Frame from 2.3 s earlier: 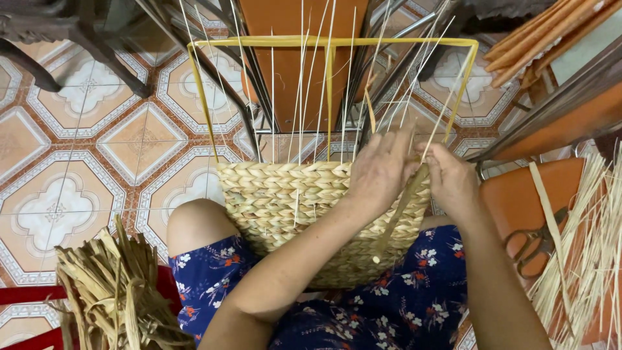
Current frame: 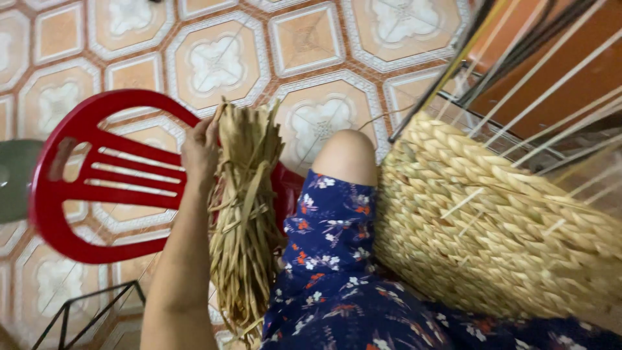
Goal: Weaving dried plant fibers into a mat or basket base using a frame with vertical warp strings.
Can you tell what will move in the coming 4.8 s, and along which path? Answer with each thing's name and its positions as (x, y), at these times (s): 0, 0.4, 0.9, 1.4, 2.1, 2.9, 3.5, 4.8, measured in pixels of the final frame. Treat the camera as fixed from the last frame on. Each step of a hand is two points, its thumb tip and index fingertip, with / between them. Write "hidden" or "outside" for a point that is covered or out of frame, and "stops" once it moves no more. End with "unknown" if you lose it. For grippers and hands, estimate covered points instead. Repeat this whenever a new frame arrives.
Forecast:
woven basket on yellow frame: (486, 219) (477, 210) (481, 208) (480, 206) (480, 206) (478, 208) (484, 210) (479, 205)
short dried fiber strand: hidden outside outside outside outside outside (580, 162) hidden
long greenish dried fiber strand: (218, 122) (398, 99) (532, 189) (517, 192) (515, 194) (464, 198) (464, 198) (534, 157)
left hand: (212, 124)/(214, 122) (408, 111)/(418, 95) outside outside outside (612, 231)/outside (593, 206)/(588, 206) outside
right hand: (610, 218)/(615, 217) outside outside outside outside outside outside outside

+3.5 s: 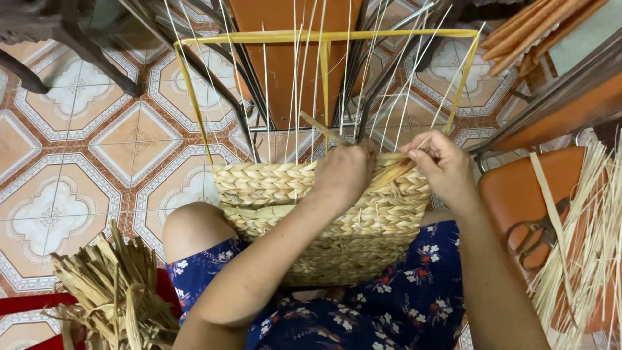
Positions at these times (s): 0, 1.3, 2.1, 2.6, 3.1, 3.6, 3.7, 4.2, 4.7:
short dried fiber strand: (335, 138) hidden (379, 171) (379, 171) (376, 171) (392, 143) (395, 138) (409, 113) (352, 152)
long greenish dried fiber strand: (267, 212) (299, 154) (276, 125) (271, 175) (268, 174) (244, 191) (245, 193) (260, 205) (260, 205)
left hand: (373, 157)/(374, 157) (394, 135)/(401, 142) (371, 174)/(365, 111) (350, 157)/(340, 154) (381, 188)/(353, 164) (352, 160)/(340, 161) (366, 150)/(352, 145) (385, 149)/(382, 153) (361, 159)/(355, 136)
right hand: (411, 154)/(407, 153) (410, 144)/(405, 141) (400, 151)/(393, 141) (399, 148)/(401, 143) (401, 143)/(402, 145) (380, 162)/(379, 154) (381, 155)/(382, 154) (402, 148)/(402, 143) (389, 154)/(378, 153)

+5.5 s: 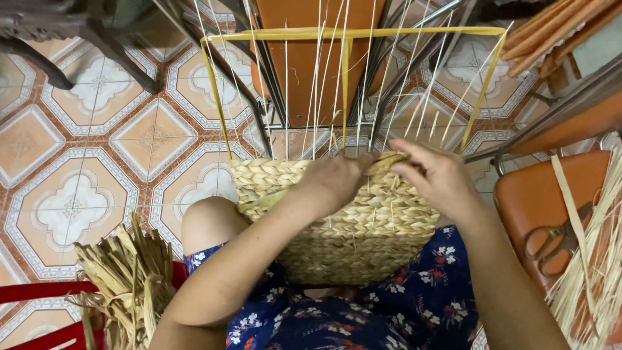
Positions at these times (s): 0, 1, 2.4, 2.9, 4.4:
short dried fiber strand: (381, 165) hidden (375, 190) (375, 190) hidden
long greenish dried fiber strand: (270, 199) (338, 129) (275, 153) (301, 210) (324, 240)
left hand: (363, 177)/(369, 162) (351, 177)/(360, 157) (388, 151)/(382, 102) (345, 173)/(343, 172) (383, 176)/(375, 180)

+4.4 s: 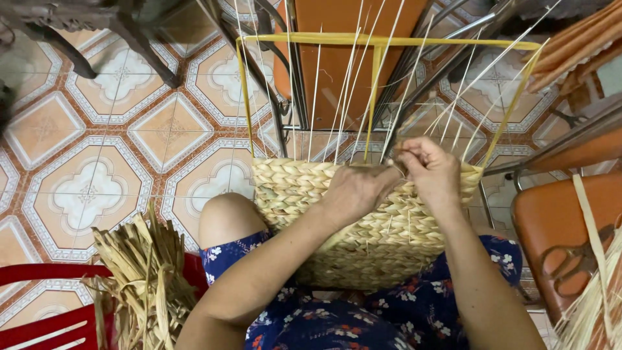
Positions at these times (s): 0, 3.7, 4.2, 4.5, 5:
long greenish dried fiber strand: (335, 238) (317, 219) stops
long pale dried fiber strand: hidden (130, 284) outside (96, 318) (265, 280)
left hand: (398, 178)/(390, 181) (145, 278)/(137, 270) (64, 306)/(63, 313) (67, 262)/(95, 262) (271, 202)/(287, 193)

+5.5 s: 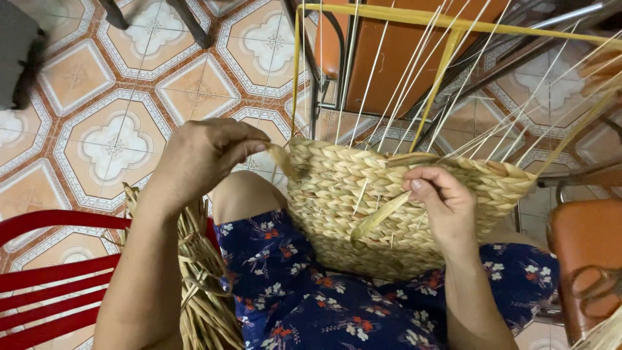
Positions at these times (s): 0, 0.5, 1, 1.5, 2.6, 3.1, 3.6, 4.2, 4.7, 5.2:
long greenish dried fiber strand: (381, 214) (373, 222) hidden hidden (412, 152) (368, 172) (444, 182) (547, 165) (385, 97) (313, 122)
long pale dried fiber strand: (280, 160) (358, 169) (273, 211) (283, 232) (282, 217) (322, 220) (252, 242) stops
left hand: (272, 154)/(273, 151) (338, 160)/(340, 155) (403, 212)/(422, 169) (442, 173)/(440, 164) (417, 193)/(434, 152) (402, 135)/(404, 158) (429, 148)/(427, 145) (434, 156)/(426, 160) (389, 159)/(371, 153) (420, 194)/(405, 163)
right hand: (412, 186)/(406, 177) (389, 194)/(386, 177) (406, 192)/(403, 190) (455, 158)/(455, 158) (454, 145)/(452, 146) (427, 153)/(430, 153) (446, 146)/(442, 145) (451, 144)/(448, 140) (428, 153)/(425, 144) (445, 144)/(443, 139)

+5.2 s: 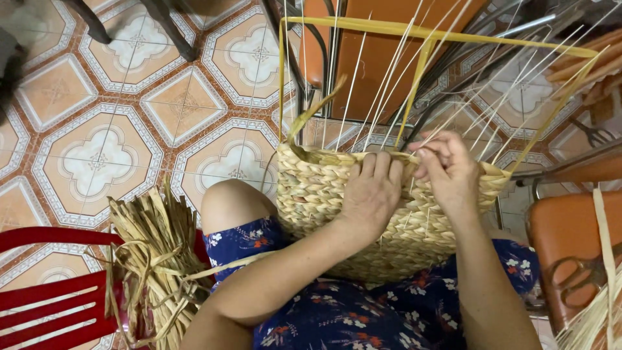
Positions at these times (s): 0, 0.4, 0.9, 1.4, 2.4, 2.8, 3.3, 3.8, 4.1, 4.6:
long greenish dried fiber strand: (299, 131) (267, 162) (312, 156) (382, 238) (368, 216) (371, 220) (356, 238) (356, 238) (356, 238) (382, 204)
long pale dried fiber strand: (243, 262) (288, 207) (302, 192) (304, 177) (446, 124) (466, 115) (441, 103) (345, 166) (291, 165) (297, 167)
left hand: (405, 197)/(390, 168) (372, 166)/(371, 153) (406, 203)/(399, 187) (394, 186)/(381, 189) (377, 140)/(381, 138) (387, 149)/(387, 139) (395, 182)/(373, 138) (338, 181)/(337, 172) (229, 153)/(251, 158) (402, 231)/(381, 160)
right hand: (426, 149)/(424, 144) (399, 169)/(399, 149) (409, 148)/(411, 148) (412, 144)/(413, 138) (401, 151)/(406, 136) (404, 150)/(410, 134) (429, 156)/(439, 141) (478, 165)/(481, 157) (525, 190)/(527, 182) (463, 165)/(456, 157)

